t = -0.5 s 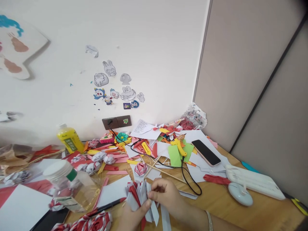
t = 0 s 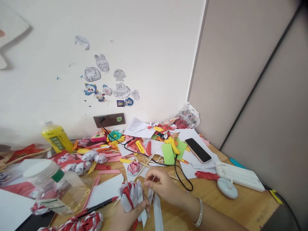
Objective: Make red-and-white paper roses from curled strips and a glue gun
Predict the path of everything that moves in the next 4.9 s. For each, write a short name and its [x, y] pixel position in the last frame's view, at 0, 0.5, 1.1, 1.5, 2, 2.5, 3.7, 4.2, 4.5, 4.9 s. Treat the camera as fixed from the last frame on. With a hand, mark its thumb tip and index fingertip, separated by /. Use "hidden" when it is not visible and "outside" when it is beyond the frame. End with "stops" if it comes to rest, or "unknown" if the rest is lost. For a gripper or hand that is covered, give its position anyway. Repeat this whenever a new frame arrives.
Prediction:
bundle of red and white folded paper strips: [131, 197] [129, 192] [128, 193] [128, 192] [128, 190] [128, 190] [137, 198] [125, 189] [127, 188] [128, 188]
folded white paper strip: [169, 189] [166, 185] [138, 206] hidden hidden hidden hidden hidden hidden hidden
folded white paper strip: [158, 214] [158, 214] [158, 214] [158, 214] [154, 229] [144, 184] [146, 194] hidden hidden hidden
left hand: [148, 198]/[144, 200] [142, 189]/[139, 197] [142, 192]/[139, 183] [144, 192]/[141, 189] [142, 188]/[138, 195] [142, 189]/[137, 189] [149, 199]/[146, 206] [136, 184]/[133, 193] [138, 186]/[134, 189] [139, 186]/[135, 185]
right hand: [144, 184]/[147, 183] [169, 180]/[167, 186] [138, 192]/[142, 186] [146, 183]/[143, 178] [157, 229]/[154, 220] [145, 187]/[148, 191] [146, 181]/[146, 180] [151, 186]/[152, 189] [153, 196]/[148, 185] [151, 192]/[153, 191]

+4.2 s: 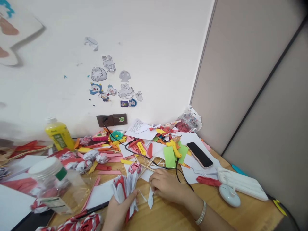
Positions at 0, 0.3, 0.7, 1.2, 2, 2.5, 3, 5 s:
bundle of red and white folded paper strips: [125, 191] [127, 190] [129, 190] [130, 188] [130, 188] [130, 187] hidden [131, 188]
folded white paper strip: [151, 196] [152, 194] [150, 199] [145, 204] stops
left hand: [137, 186]/[133, 195] [139, 188]/[134, 191] [140, 189]/[136, 187] stops
right hand: [152, 189]/[152, 192] [153, 199]/[148, 188] [152, 195]/[153, 195] [151, 202]/[154, 202] [150, 205]/[154, 205] [150, 203]/[153, 202] [151, 207]/[156, 203] [152, 207]/[155, 201]

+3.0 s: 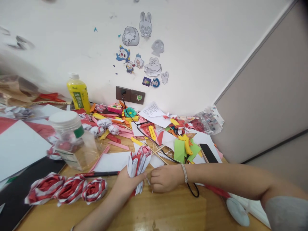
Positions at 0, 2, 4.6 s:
right hand: [152, 190]/[156, 188] [152, 190]/[156, 186] [179, 155]/[175, 145]

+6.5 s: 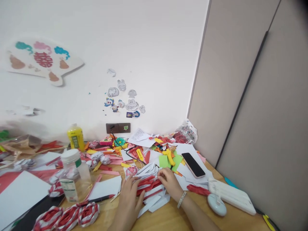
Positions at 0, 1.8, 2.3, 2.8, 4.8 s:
bundle of red and white folded paper strips: [150, 185] [141, 187] stops
folded white paper strip: hidden [131, 184] [117, 178] hidden [125, 183]
bunch of pink paper strips: [110, 173] [110, 173] [110, 173] [110, 173] [123, 143]
left hand: [142, 190]/[143, 181] [135, 188]/[135, 196] [119, 178]/[122, 188] unknown
right hand: [160, 175]/[158, 178] [141, 186]/[140, 180] [140, 196]/[142, 193] [140, 194]/[143, 193] [118, 144]/[118, 142]

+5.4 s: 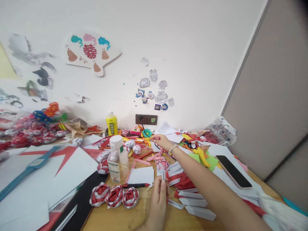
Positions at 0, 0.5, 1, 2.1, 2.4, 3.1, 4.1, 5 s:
folded white paper strip: [163, 174] [164, 177] [166, 179] [166, 179] [166, 180] [168, 181] [161, 171] [160, 168]
long pink paper strips: [131, 171] [134, 163] [134, 173] [142, 157] [145, 145] [150, 141] [148, 160] [148, 160]
folded red paper strip: hidden hidden hidden hidden hidden hidden [170, 192] [169, 170]
left hand: [165, 180]/[168, 186] [165, 182]/[170, 191] [167, 186]/[171, 193] [166, 185]/[171, 193] [166, 185]/[172, 196] [168, 187]/[172, 197] [164, 174]/[164, 186] [167, 176]/[163, 183]
right hand: [149, 141]/[149, 138] [138, 159]/[139, 154] [135, 168]/[133, 165] [141, 160]/[141, 157] [139, 150]/[140, 149] [141, 137]/[140, 144] [184, 190]/[186, 188] [169, 183]/[165, 181]

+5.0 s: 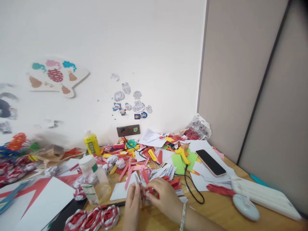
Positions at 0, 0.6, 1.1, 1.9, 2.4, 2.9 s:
folded white paper strip: [137, 180] [139, 182] [145, 183] [147, 187] [147, 182] [147, 186]
folded red paper strip: [145, 179] [146, 186] [147, 187] [150, 189] [150, 193] [149, 195]
left hand: [141, 186]/[142, 194] [140, 189]/[137, 184] [146, 188]/[148, 183] [151, 190]/[154, 188] [151, 188]/[153, 189] [147, 189]/[147, 182]
right hand: [149, 192]/[145, 190] [143, 190]/[147, 195] unknown

